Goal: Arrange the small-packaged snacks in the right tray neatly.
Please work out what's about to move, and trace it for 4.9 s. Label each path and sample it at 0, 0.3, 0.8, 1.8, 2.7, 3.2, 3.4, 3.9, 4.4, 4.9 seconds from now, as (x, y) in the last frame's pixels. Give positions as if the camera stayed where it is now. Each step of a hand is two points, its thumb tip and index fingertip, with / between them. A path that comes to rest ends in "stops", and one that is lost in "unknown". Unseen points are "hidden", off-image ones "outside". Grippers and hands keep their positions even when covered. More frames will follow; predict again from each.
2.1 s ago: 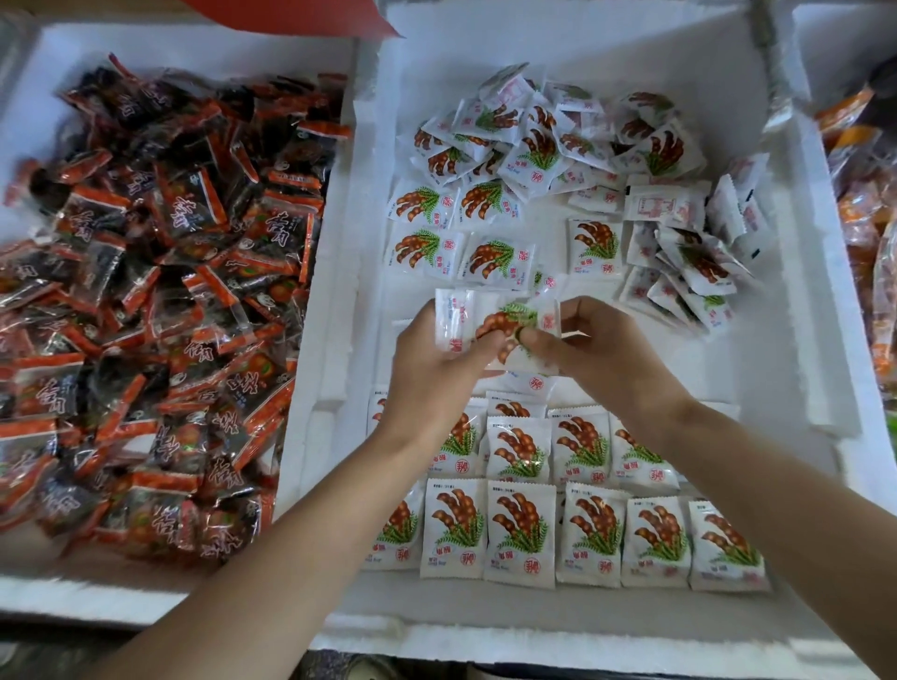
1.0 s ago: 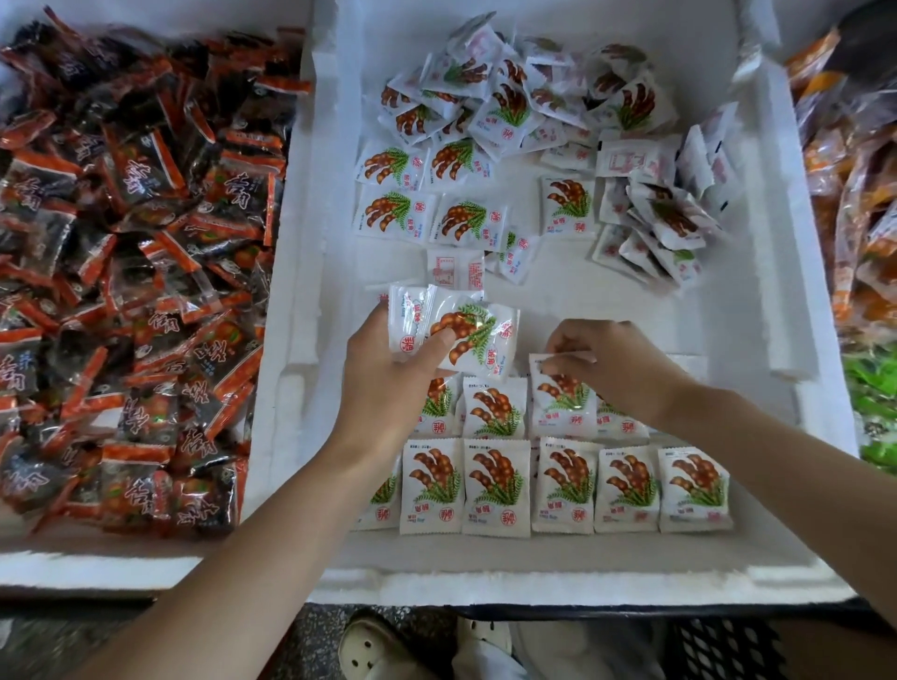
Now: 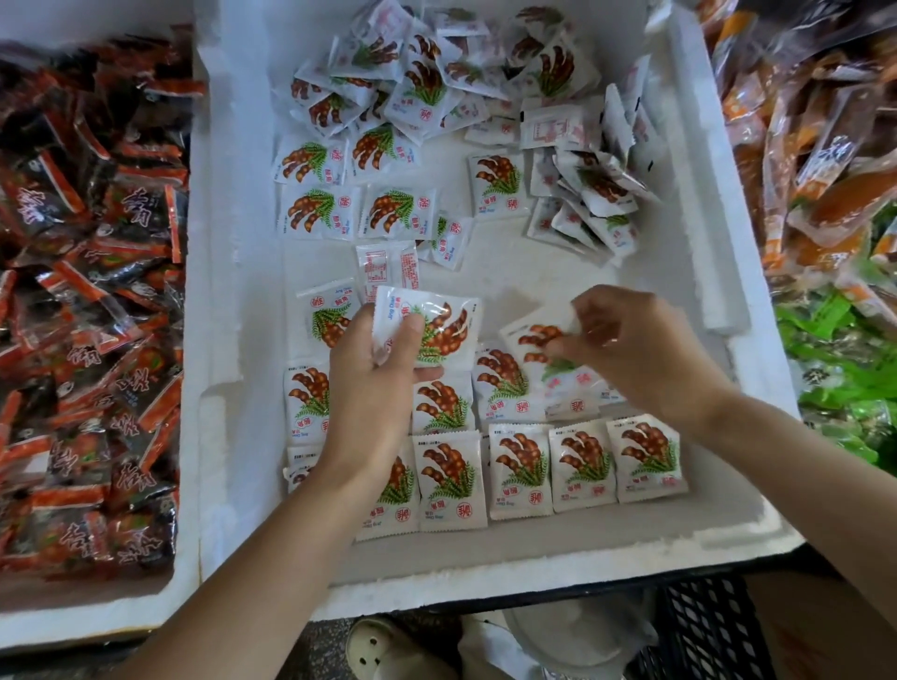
white snack packet: (549, 353) (569, 367) stops
white snack packet: (432, 331) (453, 337) (513, 336) (633, 365) (612, 360) (600, 357) stops
white snack packet: (388, 268) (388, 268) (388, 268) (388, 268) (396, 278) (364, 281) (353, 311) (147, 296) (94, 334) (53, 359)
white snack packet: (448, 240) (448, 240) (448, 240) (448, 240) (444, 242) (468, 227) (384, 272) (216, 296) (161, 321) (130, 351)
white snack packet: (329, 317) (329, 317) (329, 317) (329, 317) (329, 317) (329, 317) (329, 317) (329, 317) (311, 293) (319, 370)
left hand: (415, 307)/(408, 287) (443, 316)/(438, 298) (499, 332)/(505, 319) (592, 387)/(581, 316) (398, 302)/(384, 240) (359, 265)/(359, 261) (333, 233)/(369, 255) (224, 293)/(199, 276) (178, 320)/(146, 296) (143, 343)/(104, 325)
right hand: (540, 345)/(560, 332) (560, 356)/(578, 336) (543, 341)/(543, 330) (636, 329)/(616, 304) (430, 264)/(449, 206) (488, 240)/(493, 255) (410, 288)/(417, 299) (333, 344)/(338, 271) (303, 309)/(325, 262) (307, 372)/(305, 347)

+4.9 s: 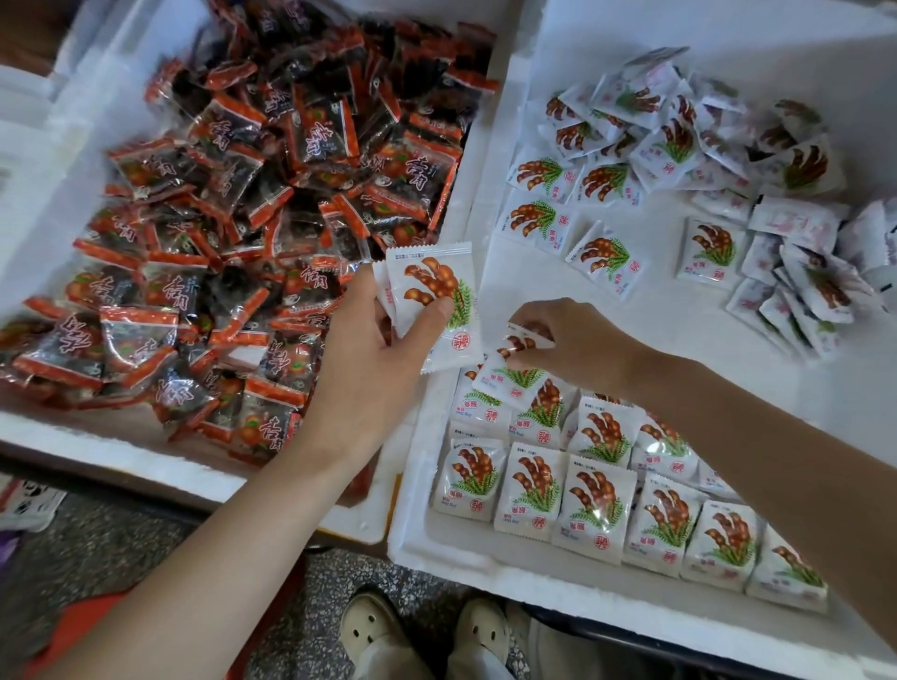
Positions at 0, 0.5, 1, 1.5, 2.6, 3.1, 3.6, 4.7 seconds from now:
white snack packet: (383, 287) (362, 316) (444, 371) (447, 350) (574, 408) (599, 425) (574, 398) (552, 410)
white snack packet: (435, 301) (418, 327) (496, 370) (547, 382) hidden (568, 391) hidden hidden
white snack packet: (513, 365) (485, 384) stops
left hand: (446, 298)/(435, 274) (427, 329)/(416, 302) (497, 425)/(482, 355) (455, 369)/(453, 347) (587, 460)/(582, 375) (597, 427)/(605, 409) (558, 401)/(569, 375) (533, 408)/(546, 377)
right hand: (501, 363)/(499, 339) (474, 357)/(472, 320) (506, 355)/(526, 362) (560, 363)/(573, 346) (583, 384)/(587, 374) (602, 412)/(616, 420) (573, 421)/(589, 376) (583, 333)/(581, 302)

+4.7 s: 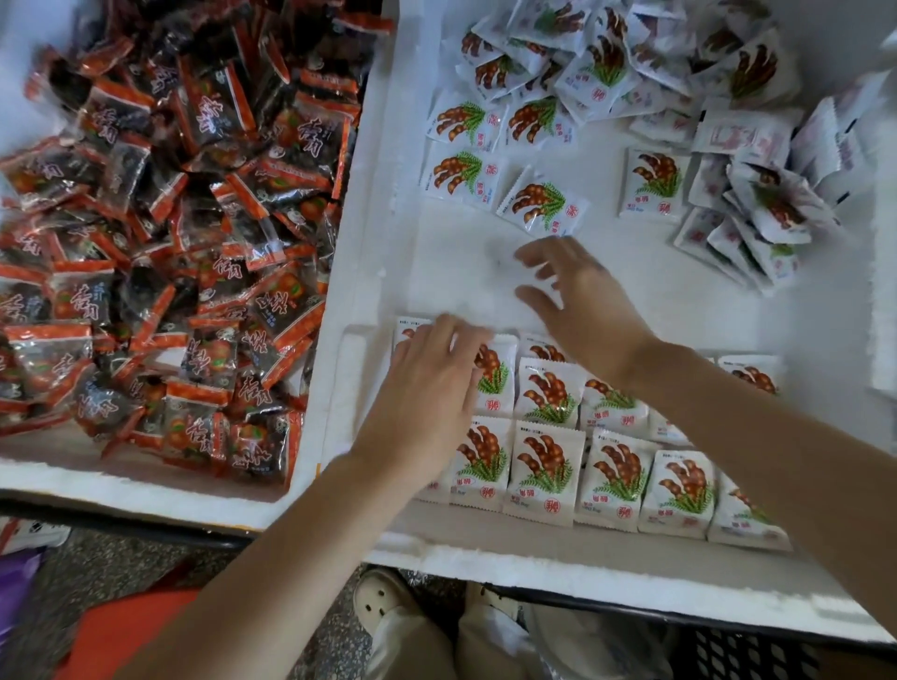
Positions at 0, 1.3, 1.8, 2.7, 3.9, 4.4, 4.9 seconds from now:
white snack packet: (541, 205) (642, 254) (632, 453) (614, 479) stops
white snack packet: (462, 175) (540, 223) (560, 380) (719, 427) (685, 394) stops
white snack packet: (655, 182) (655, 182) (655, 182) (655, 182) (655, 182) (659, 175) (601, 200)
white snack packet: hidden hidden hidden hidden (801, 200) (769, 195) (790, 203)
left hand: (470, 372)/(484, 338) (551, 223)/(535, 203) (577, 381)/(570, 370) (689, 431)/(685, 389) (644, 362)/(652, 323) (663, 195)/(660, 132) (623, 193)/(605, 183)
right hand: (517, 286)/(514, 253) (634, 257)/(649, 221) (634, 425)/(640, 434) (724, 419)/(739, 407) (739, 324)/(782, 252) (735, 220)/(788, 180) (768, 197)/(769, 203)

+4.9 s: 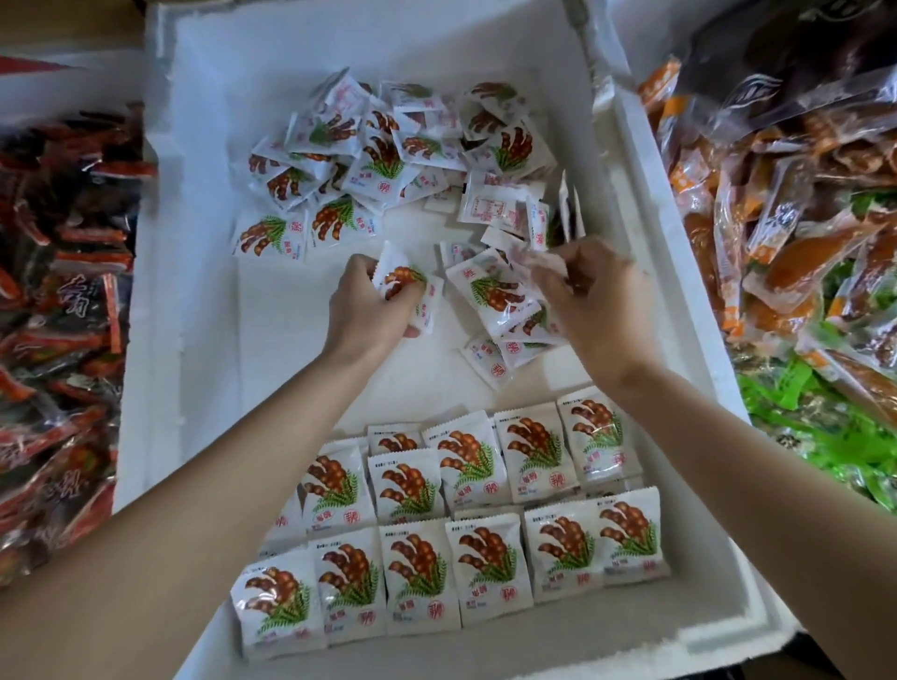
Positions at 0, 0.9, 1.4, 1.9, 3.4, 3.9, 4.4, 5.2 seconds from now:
white snack packet: (406, 287) (398, 398) (410, 416) (472, 450) (291, 474) (365, 509) (588, 493) (633, 539)
white snack packet: (544, 266) (363, 359) (377, 383) (454, 411) (395, 460) (398, 466) stops
white snack packet: (495, 290) (480, 292) (484, 325) (602, 438) stops
left hand: (421, 279)/(402, 274) (387, 360)/(382, 339) (403, 384)/(384, 364) (471, 411)/(447, 378) (286, 466)/(288, 450) (352, 482)/(343, 462) (543, 488)/(539, 451) (565, 547)/(594, 483)
right hand: (532, 262)/(536, 265) (475, 305)/(517, 254) (499, 312)/(510, 285) (606, 405)/(567, 389) (377, 439)/(388, 426) (353, 459)/(337, 415) (585, 463)/(578, 458) (641, 501)/(603, 471)

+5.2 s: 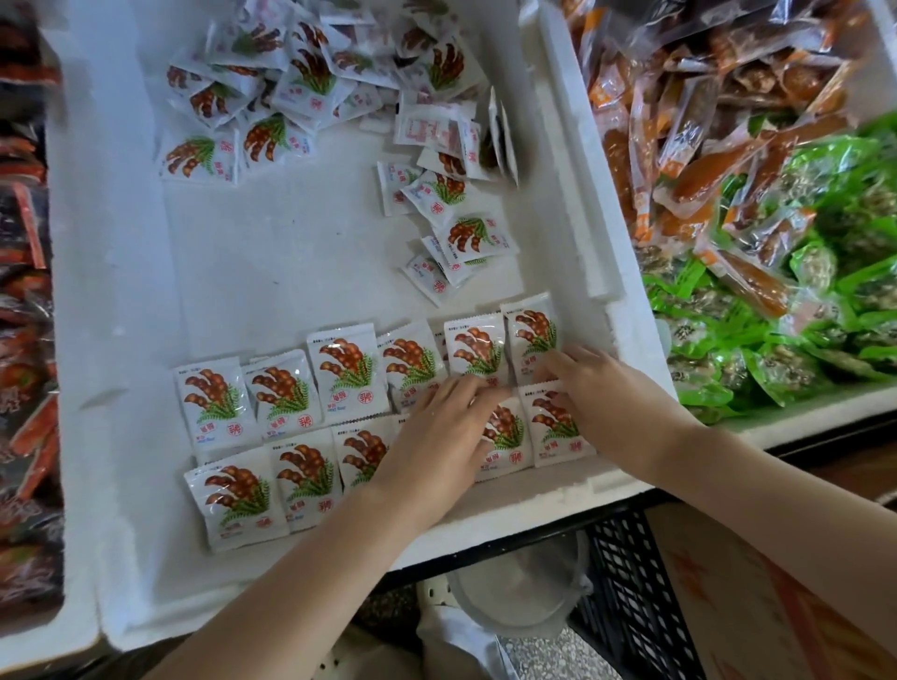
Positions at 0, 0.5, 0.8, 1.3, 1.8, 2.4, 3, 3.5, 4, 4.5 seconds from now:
white snack packet: (474, 237) (474, 237) (468, 238) (477, 233) (491, 255) (407, 356) stops
white snack packet: (428, 278) (432, 265) (434, 259) (426, 241) (353, 262) (300, 330) (422, 312) (472, 338) (471, 348) (471, 348)
left hand: (497, 426)/(522, 371) (449, 254)/(425, 228) (459, 274)/(422, 242) (435, 221)/(418, 221) (337, 250)/(312, 246) (300, 303)/(294, 285) (399, 319)/(385, 291) (429, 361)/(426, 295) (430, 299)/(413, 249) (438, 198)/(404, 177)
right hand: (561, 382)/(530, 361) (476, 235)/(496, 199) (462, 253)/(493, 197) (471, 246)/(498, 211) (451, 259)/(487, 248) (398, 335)/(400, 315) (429, 289)/(437, 280) (446, 324)/(430, 306) (454, 281)/(451, 240) (424, 288)/(460, 238)

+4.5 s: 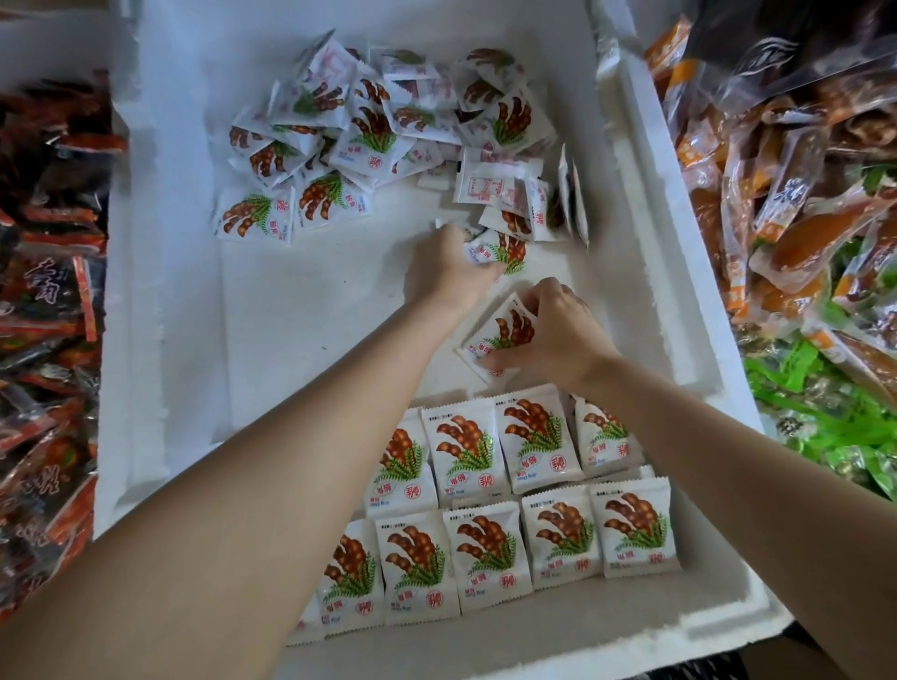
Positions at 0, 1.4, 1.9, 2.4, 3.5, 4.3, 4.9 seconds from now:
white snack packet: (502, 336) (403, 578) (414, 574) stops
white snack packet: (498, 252) (341, 569) (343, 587) stops
white snack packet: hidden hidden hidden hidden (380, 289) (72, 457) (137, 503)
white snack packet: hidden (555, 232) (555, 232) (556, 210) (530, 258) (252, 471) (243, 494)
white snack packet: hidden (533, 225) (533, 225) (541, 208) (505, 272) stops
left hand: (500, 260)/(463, 235) (353, 559)/(368, 496) (352, 569)/(361, 509) (442, 279)/(440, 217) (393, 297)/(385, 283) (116, 464)/(60, 444) (185, 536)/(156, 468)
right hand: (482, 359)/(522, 303) (382, 531)/(355, 487) (417, 578)/(393, 523) (526, 253)/(565, 201) (526, 273)/(541, 255) (260, 440)/(256, 428) (195, 421)/(184, 416)

